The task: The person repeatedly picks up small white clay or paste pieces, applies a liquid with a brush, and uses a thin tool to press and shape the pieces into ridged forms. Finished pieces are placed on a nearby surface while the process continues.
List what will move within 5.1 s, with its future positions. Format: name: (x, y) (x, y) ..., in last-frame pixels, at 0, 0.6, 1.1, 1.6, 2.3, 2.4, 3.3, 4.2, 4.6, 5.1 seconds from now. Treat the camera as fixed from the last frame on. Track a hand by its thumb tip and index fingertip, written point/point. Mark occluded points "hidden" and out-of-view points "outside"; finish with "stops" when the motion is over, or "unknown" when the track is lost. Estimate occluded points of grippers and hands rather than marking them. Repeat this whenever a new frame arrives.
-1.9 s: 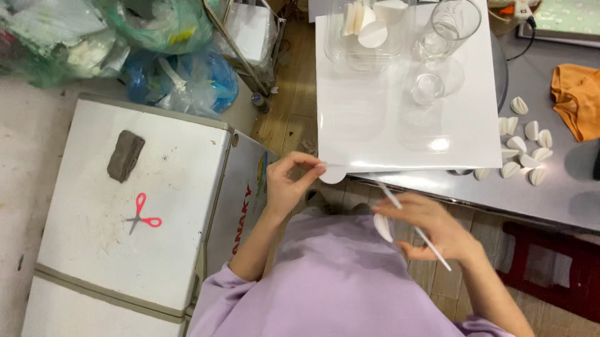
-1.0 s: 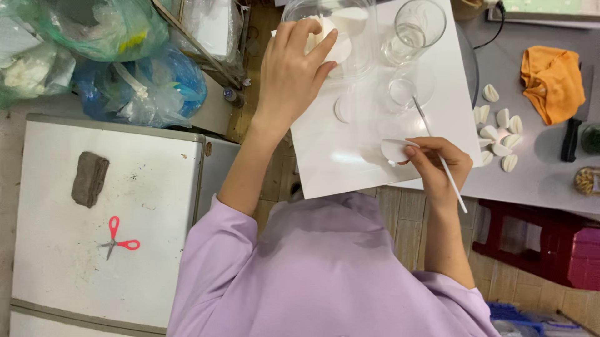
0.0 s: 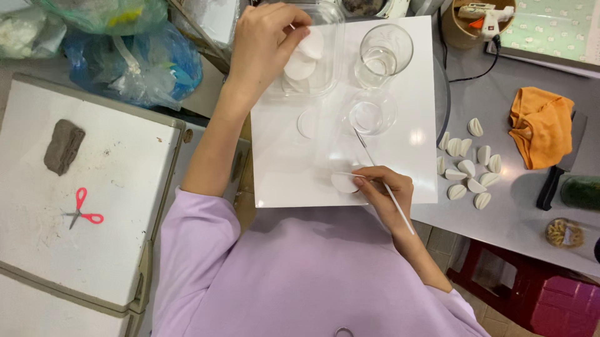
thin white paintbrush: (384, 183) (388, 178) (382, 180) (381, 181) (400, 166) (396, 168) (376, 167) (420, 187) (393, 180) (397, 24)
layered white half-round piece: (346, 183) (349, 180) (343, 184) (342, 183) (361, 167) (358, 170) (356, 192) (357, 164) (346, 175) (309, 166)
folded white disc: (310, 42) (313, 48) (306, 49) (304, 52) (337, 159) (344, 159) (351, 191) hidden hidden hidden
left hand: (308, 32)/(304, 26) (309, 45)/(304, 34) (303, 54)/(299, 44) (296, 59)/(297, 47) (329, 145)/(335, 142) (336, 150)/(343, 149) (334, 182)/(338, 172) (356, 183)/(346, 149) (336, 195)/(338, 162) (286, 174)/(305, 160)
right hand: (354, 176)/(354, 169) (361, 177)/(361, 171) (355, 180)/(356, 174) (354, 180)/(354, 174) (370, 164)/(373, 161) (367, 167)/(369, 162) (387, 186)/(367, 181) (379, 177)/(390, 160) (355, 193)/(354, 182) (374, 22)/(385, 24)

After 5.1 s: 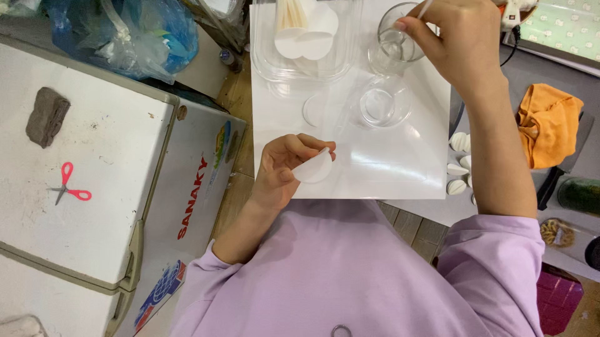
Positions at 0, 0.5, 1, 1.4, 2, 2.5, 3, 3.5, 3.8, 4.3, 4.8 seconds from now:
thin white paintbrush: (422, 13) (448, 190) (443, 186) (394, 160) (312, 125) (343, 134) (363, 155) (367, 154) (361, 147) (356, 154) (359, 144)
layered white half-round piece: (314, 167) (341, 168) (341, 175) (282, 144) (260, 146) (272, 149) (318, 150) (320, 153) (316, 149) (308, 149) (309, 152)
folded white disc: (313, 110) (313, 110) (313, 110) (313, 110) (310, 106) (320, 139) (324, 151) (327, 154) (322, 151) hidden hidden
left hand: (290, 175)/(309, 158) (312, 166)/(336, 158) (314, 172)/(336, 165) (257, 155)/(284, 129) (236, 160)/(258, 132) (254, 163)/(269, 137) (314, 171)/(309, 144) (312, 174)/(313, 144) (310, 170)/(309, 145) (304, 165)/(304, 144) (307, 150)/(302, 141)
right hand: (396, 10)/(408, 12) (427, 211)/(410, 178) (407, 199)/(399, 171) (364, 165)/(360, 150) (316, 125)/(313, 120) (333, 134)/(332, 136) (338, 142)/(329, 148) (334, 149)/(334, 149) (327, 147)/(326, 144) (322, 145)/(318, 147) (316, 149)/(320, 146)

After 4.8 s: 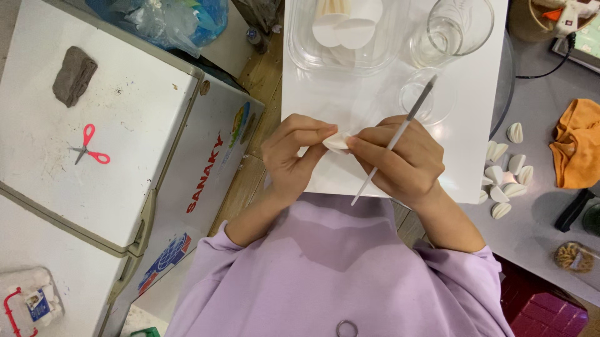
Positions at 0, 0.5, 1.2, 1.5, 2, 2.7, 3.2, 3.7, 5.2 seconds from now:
thin white paintbrush: (394, 140) (413, 156) (530, 130) (524, 37) (475, 198) (450, 218) (453, 170) (458, 175) (477, 162)
layered white half-round piece: (337, 142) (347, 158) (370, 147) (350, 139) (361, 147) (357, 146) (407, 193) (420, 182) (410, 159)
folded white disc: hidden hidden hidden hidden (386, 11) (386, 11) (386, 11) (386, 11) (425, 138)
left hand: (333, 140)/(332, 130) (360, 162)/(354, 150) (358, 143)/(362, 132) (342, 131)/(342, 119) (353, 134)/(358, 125) (354, 136)/(361, 127) (400, 178)/(397, 169) (365, 28)/outside (397, 141)/(387, 144)
right hand: (345, 141)/(353, 137) (358, 172)/(376, 149) (489, 110)/(474, 70) (489, 21)/(486, 48) (460, 185)/(444, 170) (435, 214)/(414, 194) (411, 196)/(418, 182) (427, 184)/(429, 172) (427, 160)/(443, 159)

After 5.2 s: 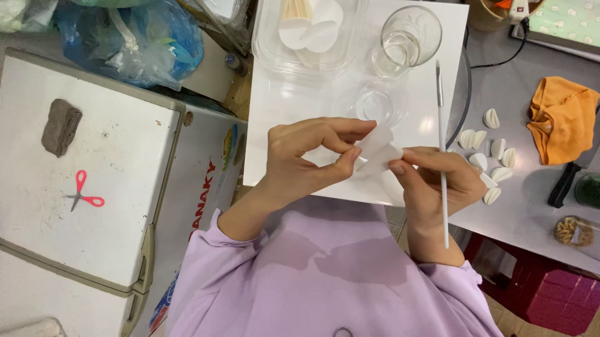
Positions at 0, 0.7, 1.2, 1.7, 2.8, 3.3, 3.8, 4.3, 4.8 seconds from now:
thin white paintbrush: (442, 154) (436, 150) (433, 153) (422, 149) (423, 152) (460, 157) (418, 168) (416, 164) (412, 165)
layered white half-round piece: (380, 161) (376, 147) (375, 150) (366, 148) (388, 178) (401, 160) (381, 173) (375, 171) (380, 174)
folded white disc: (374, 141) (374, 148) (372, 154) hidden hidden hidden hidden hidden hidden
left hand: (357, 147)/(346, 151) (362, 156)/(352, 159) (360, 150)/(355, 122) (374, 161)/(376, 125) (389, 183)/(391, 160) (404, 173)/(413, 136) (381, 208)/(394, 144) (378, 200)/(387, 151) (376, 205)/(384, 154)
right hand: (395, 159)/(411, 156) (388, 145)/(402, 142) (379, 153)/(393, 152) (363, 171)/(383, 149) (397, 168)/(403, 163) (408, 174)/(430, 144) (399, 194)/(396, 145) (396, 188)/(394, 143) (392, 194)/(389, 147)

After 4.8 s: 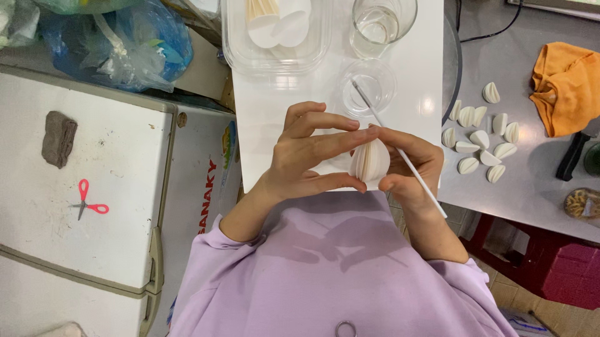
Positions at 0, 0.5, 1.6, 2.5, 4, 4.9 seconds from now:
thin white paintbrush: (399, 148) (409, 152) (562, 165) (411, 139) (384, 153) (399, 139)
layered white half-round piece: (370, 160) (375, 161) (516, 171) stops
pair of folded white discs: (278, 30) (278, 30) (278, 30) (278, 30) (338, 179) (353, 165)
left hand: (364, 192)/(365, 139) (370, 198)/(372, 143) (269, 93)/(257, 64) (264, 37)/(250, 27) (329, 185)/(329, 162) (340, 192)/(336, 179)
right hand: (380, 179)/(376, 131) (382, 188)/(392, 132) (561, 145)/(580, 137) (409, 153)/(397, 119) (353, 175)/(352, 166) (361, 160)/(367, 145)

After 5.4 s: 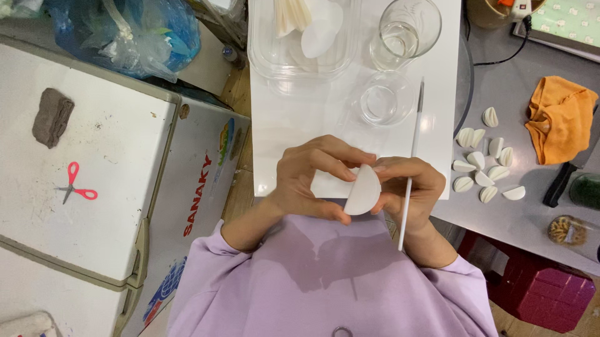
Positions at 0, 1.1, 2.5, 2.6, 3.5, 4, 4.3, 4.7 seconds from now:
thin white paintbrush: (411, 164) (464, 166) (444, 5) (475, 7) (479, 203) (496, 213) (445, 142) (420, 173)
pair of folded white discs: (364, 191) (352, 159) (306, 135) (306, 136) (361, 181) (369, 171) (363, 171) (373, 173)
left hand: (349, 219)/(349, 175) (325, 158)/(351, 152) (280, 147)/(297, 114) (281, 147)/(299, 115) (324, 180)/(367, 167) (338, 177)/(371, 150) (335, 177)/(353, 145) (354, 194)/(358, 166)
right hand: (374, 207)/(380, 168) (388, 195)/(401, 167) (412, 9)/(423, 13) (433, 16)/(439, 19) (453, 227)/(427, 183) (459, 227)/(456, 185) (405, 177)/(409, 151) (380, 179)/(388, 178)

